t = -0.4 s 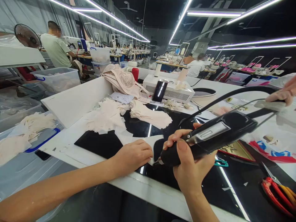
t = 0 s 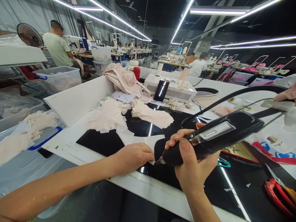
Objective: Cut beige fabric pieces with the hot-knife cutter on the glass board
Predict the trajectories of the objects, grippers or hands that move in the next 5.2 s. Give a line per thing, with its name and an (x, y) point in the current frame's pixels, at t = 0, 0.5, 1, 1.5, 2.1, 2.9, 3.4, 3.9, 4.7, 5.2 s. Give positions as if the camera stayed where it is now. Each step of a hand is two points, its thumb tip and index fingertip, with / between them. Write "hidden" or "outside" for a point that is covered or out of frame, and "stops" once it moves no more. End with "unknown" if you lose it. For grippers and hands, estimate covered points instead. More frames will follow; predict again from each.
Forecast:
black hot-knife cutter: (212, 138) (213, 136) (213, 137) (213, 138) (213, 137) (214, 138) (215, 137) (209, 135) (204, 134) (218, 136)
beige fabric piece: (142, 144) (142, 143) (142, 143) (142, 143) (142, 143) (141, 143) (140, 142) (140, 142) (139, 142) (138, 153)
left hand: (148, 158)/(153, 164) (152, 160)/(153, 164) (152, 160)/(152, 163) (153, 160)/(152, 162) (152, 162)/(151, 163) (150, 162)/(150, 162) (150, 161)/(149, 163) (149, 161)/(149, 164) (150, 162)/(150, 163) (147, 180)/(148, 177)
right hand: (178, 135)/(198, 126) (177, 135)/(198, 127) (177, 134)/(198, 127) (176, 135)/(197, 127) (179, 134)/(198, 127) (178, 135)/(198, 128) (179, 133)/(198, 125) (176, 132)/(195, 126) (173, 132)/(192, 127) (186, 132)/(203, 125)

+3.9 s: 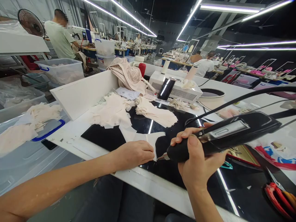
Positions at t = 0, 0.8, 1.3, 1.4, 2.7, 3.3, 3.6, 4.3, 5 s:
black hot-knife cutter: (222, 136) (216, 135) (232, 138) (230, 136) (216, 122) (216, 122) (218, 122) (219, 125) (221, 121)
beige fabric piece: (144, 139) (143, 139) (142, 150) (142, 149) (141, 153) (141, 153) (141, 153) (142, 154) hidden
left hand: (153, 159)/(152, 161) (153, 159)/(153, 161) (151, 177)/(152, 174) (151, 177)/(153, 174) (158, 151)/(165, 148) (158, 150)/(165, 148) stops
right hand: (186, 131)/(205, 126) (183, 132)/(202, 127) (198, 133)/(214, 126) (201, 129)/(217, 124) (195, 117)/(208, 113) (196, 118)/(209, 114) (197, 117)/(210, 114) (196, 120)/(208, 117) (196, 119)/(207, 119)

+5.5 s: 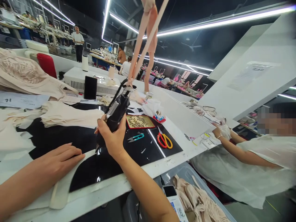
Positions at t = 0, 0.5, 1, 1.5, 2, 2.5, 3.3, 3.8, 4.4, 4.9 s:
black hot-knife cutter: (116, 115) (118, 118) (116, 119) (107, 116) (112, 116) (113, 117) (113, 121) (113, 123) (120, 128) (122, 131)
beige fabric piece: hidden hidden (61, 184) (62, 184) (62, 184) (62, 184) (62, 185) (55, 185) (63, 173) (64, 170)
right hand: (98, 119)/(110, 117) (100, 122)/(113, 115) (98, 121)/(112, 114) (88, 119)/(103, 111) (94, 117)/(109, 111) (96, 118)/(109, 112) (97, 122)/(110, 115) (96, 123)/(110, 116) (102, 129)/(116, 122) (100, 134)/(117, 125)

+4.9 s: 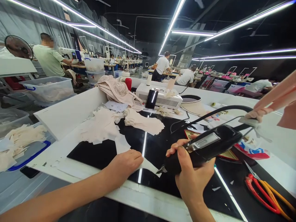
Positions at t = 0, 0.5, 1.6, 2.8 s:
black hot-knife cutter: (203, 149) (203, 151) (203, 152) (195, 142)
left hand: (134, 161)/(141, 165) (147, 192)/(151, 169) (143, 194)/(149, 171) (146, 201)/(152, 175)
right hand: (176, 143)/(192, 139) (175, 147)/(191, 142) (173, 149)/(189, 143) (170, 139)/(185, 133)

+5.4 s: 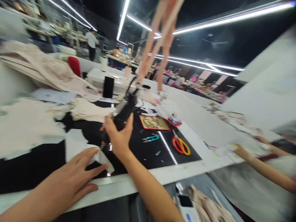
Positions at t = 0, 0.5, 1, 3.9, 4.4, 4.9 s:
black hot-knife cutter: (121, 114) (125, 117) (125, 117) (135, 118) (141, 120) (144, 120)
beige fabric piece: (83, 151) (88, 155) (88, 156) hidden hidden hidden
left hand: (97, 184)/(106, 167) (101, 192)/(110, 166) (101, 190)/(110, 165) unknown
right hand: (104, 116)/(117, 113) (107, 117)/(120, 112) (109, 117)/(120, 111) (118, 120)/(128, 118) (126, 123)/(133, 120) (124, 126)/(133, 122)

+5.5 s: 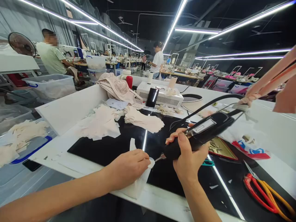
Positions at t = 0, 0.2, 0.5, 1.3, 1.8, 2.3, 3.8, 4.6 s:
black hot-knife cutter: (199, 134) (193, 134) (194, 137) (199, 140) (202, 141) (204, 143) (184, 135) (180, 133)
left hand: (144, 164)/(150, 166) (150, 165)/(154, 168) (151, 165)/(154, 169) (144, 168)/(148, 173) (143, 168)/(150, 170) (141, 172)/(150, 171) (139, 173)/(151, 171) (136, 166)/(136, 163)
right hand: (177, 131)/(189, 128) (173, 132)/(185, 128) (173, 133)/(185, 129) (175, 137)/(187, 133) (175, 139)/(189, 133) (176, 141)/(189, 136) (164, 133)/(174, 129) (159, 132)/(170, 128)

